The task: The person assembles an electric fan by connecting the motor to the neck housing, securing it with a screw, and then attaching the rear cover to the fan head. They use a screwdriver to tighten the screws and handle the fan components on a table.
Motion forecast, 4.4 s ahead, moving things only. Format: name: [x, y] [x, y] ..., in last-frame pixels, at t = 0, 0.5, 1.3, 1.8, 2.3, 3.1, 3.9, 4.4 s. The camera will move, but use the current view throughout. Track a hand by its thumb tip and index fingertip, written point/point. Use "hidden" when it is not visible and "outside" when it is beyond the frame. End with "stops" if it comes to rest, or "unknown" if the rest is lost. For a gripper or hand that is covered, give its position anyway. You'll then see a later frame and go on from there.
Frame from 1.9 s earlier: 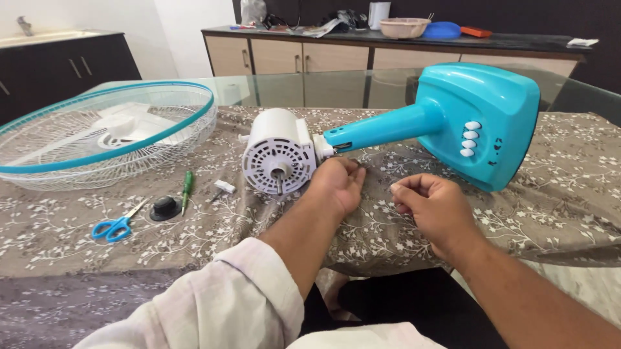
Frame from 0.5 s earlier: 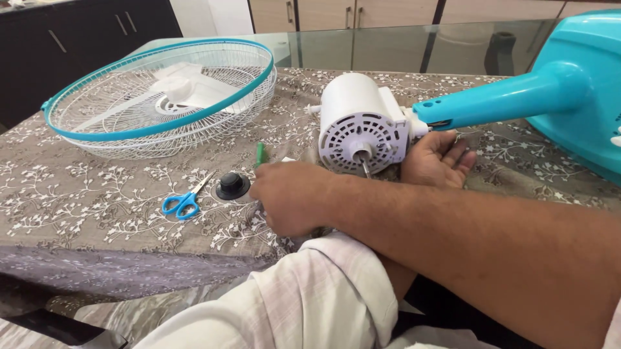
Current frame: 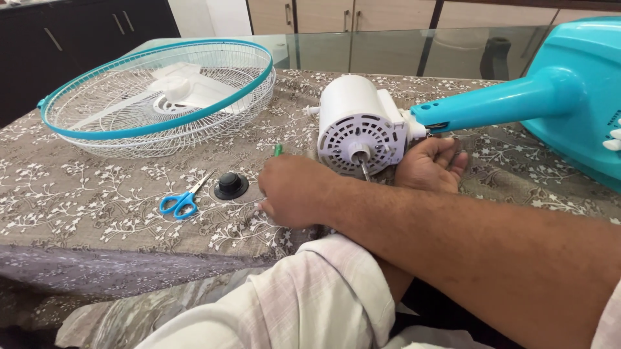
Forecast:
green-handled screwdriver: [278, 155] [271, 176] [505, 92] [493, 149] [487, 154] [481, 156] [507, 126] [463, 48]
left hand: [447, 140]/[440, 136] [454, 143]/[438, 121] [427, 132]/[429, 127] [410, 130]/[410, 125] [414, 131]/[412, 126] [412, 127]/[411, 124] [425, 129]/[428, 127] [424, 129]/[430, 129]
right hand: [267, 211]/[279, 195] [290, 191]/[282, 160] [482, 98]/[489, 88] [471, 157]/[484, 136] [468, 158]/[478, 143] [464, 162]/[474, 150] [498, 131]/[504, 123] [458, 40]/[477, 28]

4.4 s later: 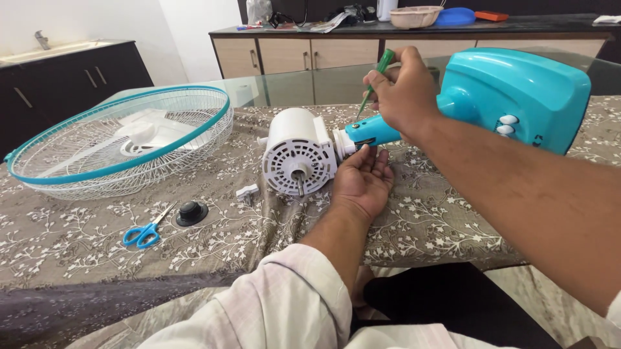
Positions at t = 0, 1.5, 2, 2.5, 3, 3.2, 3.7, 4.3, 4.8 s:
green-handled screwdriver: [375, 80] [351, 87] [348, 92] [350, 90] [336, 82] [340, 78] [351, 87] [353, 82] [357, 88]
right hand: [371, 73]/[385, 63] [338, 75]/[340, 51] [340, 78]/[329, 57] [352, 82]/[337, 57] [336, 86]/[327, 64] [326, 83]/[325, 59] [350, 83]/[335, 53] [342, 93]/[341, 55] [349, 88]/[352, 66]

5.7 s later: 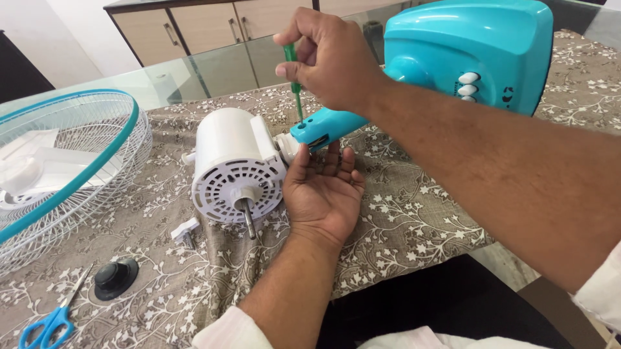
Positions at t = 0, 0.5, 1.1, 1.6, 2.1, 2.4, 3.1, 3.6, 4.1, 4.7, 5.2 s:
green-handled screwdriver: [294, 79] [286, 82] [281, 82] [279, 80] [283, 78] [282, 78] [284, 75] [289, 66] [328, 77] [427, 139] [419, 143]
left hand: [301, 146]/[322, 140] [298, 146]/[316, 146] [296, 146]/[314, 144] [295, 146]/[315, 142] [294, 145]/[314, 146] [295, 144]/[314, 142] [292, 144]/[312, 142] [290, 144]/[314, 141] [290, 145]/[312, 145] [298, 146]/[312, 150] [338, 146]/[338, 146]
right hand: [281, 69]/[285, 44] [267, 65]/[262, 43] [289, 75]/[265, 51] [279, 79]/[259, 49] [272, 72]/[260, 39] [269, 73]/[259, 45] [273, 74]/[266, 37] [270, 76]/[279, 39] [309, 71]/[324, 32] [420, 146]/[423, 123] [411, 151]/[424, 124]

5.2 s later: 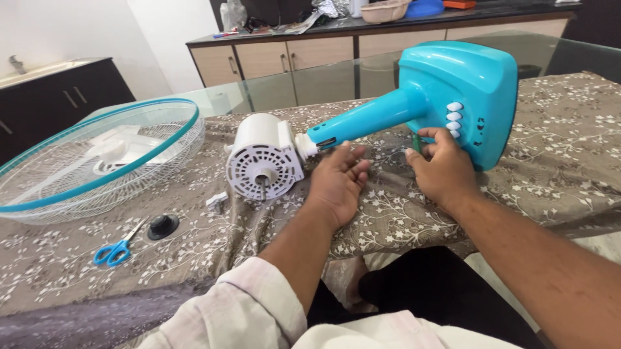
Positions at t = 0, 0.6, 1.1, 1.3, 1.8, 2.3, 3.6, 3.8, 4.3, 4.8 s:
green-handled screwdriver: [417, 147] [412, 145] [448, 140] [489, 119] hidden hidden hidden outside [373, 188] hidden
turquoise fan stand with white motor: [376, 114] [376, 114] [376, 114] [377, 115] [383, 116] [429, 82] [501, 83] [499, 79] [442, 127] [442, 127]
left hand: [348, 143]/[351, 146] [355, 138]/[355, 138] [258, 166]/[252, 181] [271, 169]/[271, 193] [279, 167]/[285, 193] [320, 138]/[315, 158] [403, 134]/[394, 156] [401, 141]/[388, 163] [316, 165]/[305, 170] [232, 222]/[218, 206]
right hand: [409, 153]/[423, 133] [407, 155]/[416, 141] [441, 145]/[452, 129] [476, 124]/[500, 105] [454, 144]/[509, 107] [523, 100]/[544, 74] outside [601, 108]/outside [346, 196]/[362, 195] [279, 213]/[301, 197]

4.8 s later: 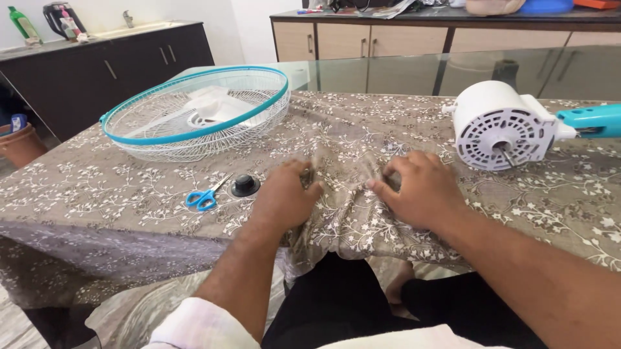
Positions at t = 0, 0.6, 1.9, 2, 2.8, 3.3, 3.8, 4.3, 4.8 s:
turquoise fan stand with white motor: [597, 120] [597, 120] [597, 120] [597, 120] outside [578, 69] [576, 67] [592, 64] [577, 74]
left hand: [321, 185]/[307, 167] [300, 179]/[294, 162] [500, 144]/[498, 158] [509, 138]/[507, 157] [479, 90]/[478, 101] [438, 83]/[440, 94] [430, 92]/[425, 105] [459, 158]/[448, 156] [456, 194]/[435, 179]
right hand: [369, 185]/[391, 175] [374, 183]/[390, 186] outside outside outside/[611, 70] [570, 68]/[563, 78] [542, 87]/[552, 87] outside outside

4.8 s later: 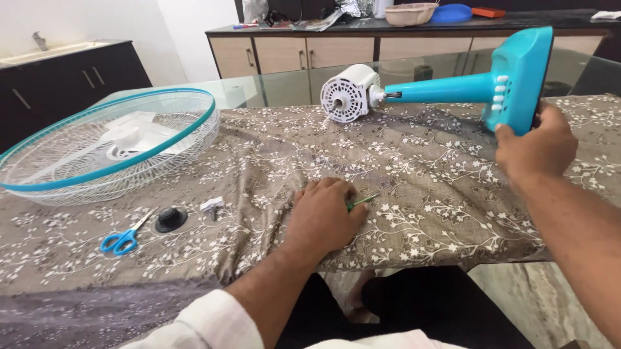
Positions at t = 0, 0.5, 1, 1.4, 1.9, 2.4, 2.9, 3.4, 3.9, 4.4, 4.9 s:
green-handled screwdriver: [355, 204] [355, 204] [355, 204] [355, 204] [355, 204] [355, 204] [355, 204] [336, 223] [386, 192] [365, 159] [328, 217]
turquoise fan stand with white motor: [454, 89] [417, 106] [424, 112] [423, 115] [373, 106] [378, 121] [379, 127] stops
left hand: [366, 209]/[351, 195] [359, 208]/[348, 199] [368, 199]/[336, 171] [421, 161]/[384, 136] [334, 137]/[328, 125] [336, 169]/[319, 147] [321, 190]/[309, 161] [319, 191]/[313, 174] [325, 190]/[314, 171] [321, 187]/[307, 149] [319, 187]/[310, 155]
right hand: [501, 128]/[532, 109] [402, 150]/[432, 123] [498, 132]/[502, 139] [476, 163]/[477, 149] [485, 152]/[500, 137] [488, 159]/[507, 147] [485, 144]/[490, 143] [322, 237]/[335, 217] [372, 180]/[369, 190] [363, 169]/[373, 161] [329, 206]/[319, 215]

